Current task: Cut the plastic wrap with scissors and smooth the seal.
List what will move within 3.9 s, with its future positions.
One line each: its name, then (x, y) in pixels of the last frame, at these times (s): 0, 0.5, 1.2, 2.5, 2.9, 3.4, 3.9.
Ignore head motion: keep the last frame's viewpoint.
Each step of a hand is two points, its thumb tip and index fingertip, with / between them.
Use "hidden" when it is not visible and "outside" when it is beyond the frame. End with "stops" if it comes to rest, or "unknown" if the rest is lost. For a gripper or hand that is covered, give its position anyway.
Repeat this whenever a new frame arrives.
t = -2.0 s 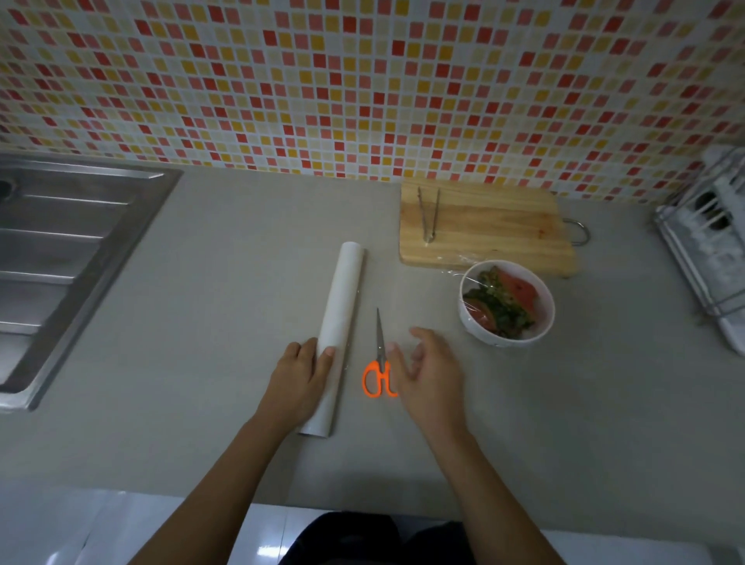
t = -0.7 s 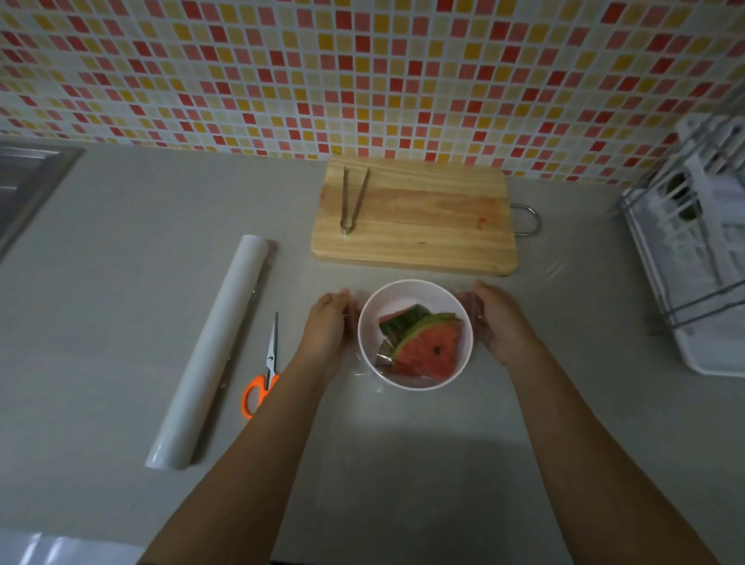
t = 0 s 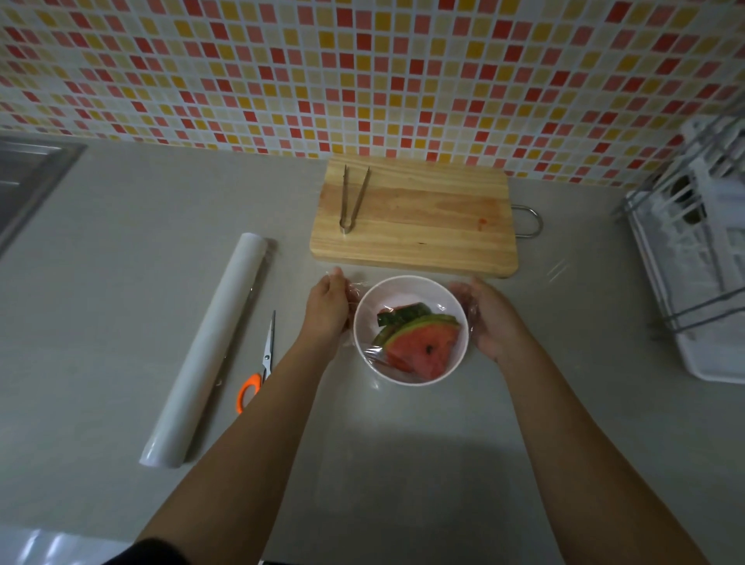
left hand: (336, 266)/(363, 296) (349, 261)/(365, 287) (361, 263)/(360, 280) (366, 303)/(388, 294) (342, 283)/(368, 324) (359, 290)/(375, 273) (350, 273)/(382, 278)
right hand: (471, 270)/(445, 291) (450, 275)/(440, 289) (444, 273)/(439, 286) (442, 290)/(436, 296) (442, 292)/(441, 298) (444, 287)/(440, 295) (447, 284)/(441, 293)

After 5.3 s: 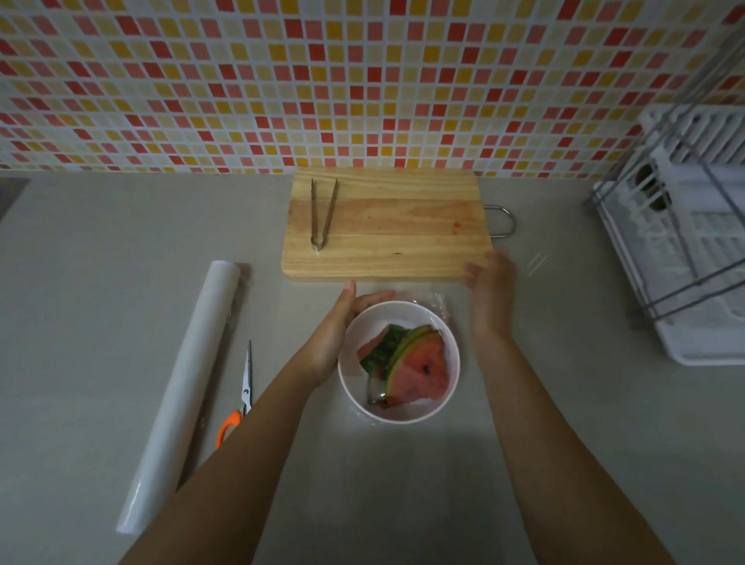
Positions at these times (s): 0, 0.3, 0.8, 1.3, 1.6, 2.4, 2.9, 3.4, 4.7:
white bowl of watermelon covered with plastic wrap: (399, 361) (398, 362) (401, 371) (401, 370) (400, 368) (399, 368) (399, 368) (401, 368) (408, 344)
left hand: (352, 280)/(396, 294) (352, 280)/(398, 296) (349, 302)/(391, 307) (353, 307)/(387, 304) (354, 306)/(384, 299) (342, 290)/(368, 285) (376, 289)/(395, 310) (328, 287)/(363, 317) (355, 293)/(376, 331)
right hand: (492, 255)/(473, 259) (477, 293)/(422, 310) (457, 302)/(408, 312) (442, 304)/(408, 302) (464, 296)/(406, 301) (461, 299)/(433, 283) (445, 287)/(396, 327) (446, 297)/(435, 316) (485, 284)/(454, 278)

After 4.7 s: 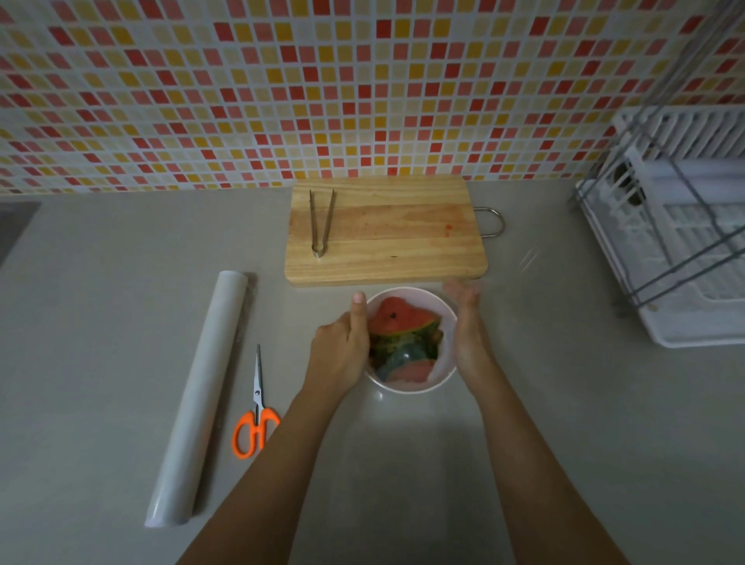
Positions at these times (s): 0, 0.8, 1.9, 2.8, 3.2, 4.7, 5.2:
white bowl of watermelon covered with plastic wrap: (407, 339) (387, 337) (386, 338) (382, 335) (388, 331) (387, 333) (383, 335)
left hand: (356, 294)/(377, 329) (322, 328)/(339, 312) (358, 267)/(368, 297) (310, 295)/(334, 314) (323, 301)/(338, 314) (322, 307)/(352, 332) (316, 344)/(370, 364)
right hand: (475, 279)/(448, 277) (456, 297)/(432, 290) (415, 265)/(400, 306) (434, 326)/(419, 322) (444, 316)/(427, 315) (441, 294)/(424, 327) (434, 297)/(414, 295)

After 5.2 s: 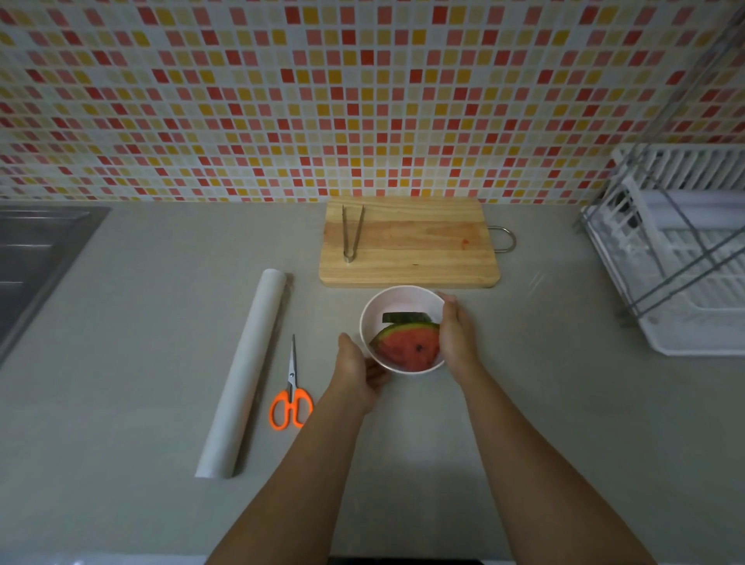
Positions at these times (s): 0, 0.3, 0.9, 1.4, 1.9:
left hand: (347, 333)/(393, 355) (346, 342)/(391, 371) (342, 300)/(350, 307) (351, 306)/(362, 315) (351, 306)/(365, 324)
right hand: (452, 298)/(433, 298) (455, 293)/(430, 306) (478, 289)/(433, 308) (469, 308)/(437, 322) (466, 306)/(433, 326)

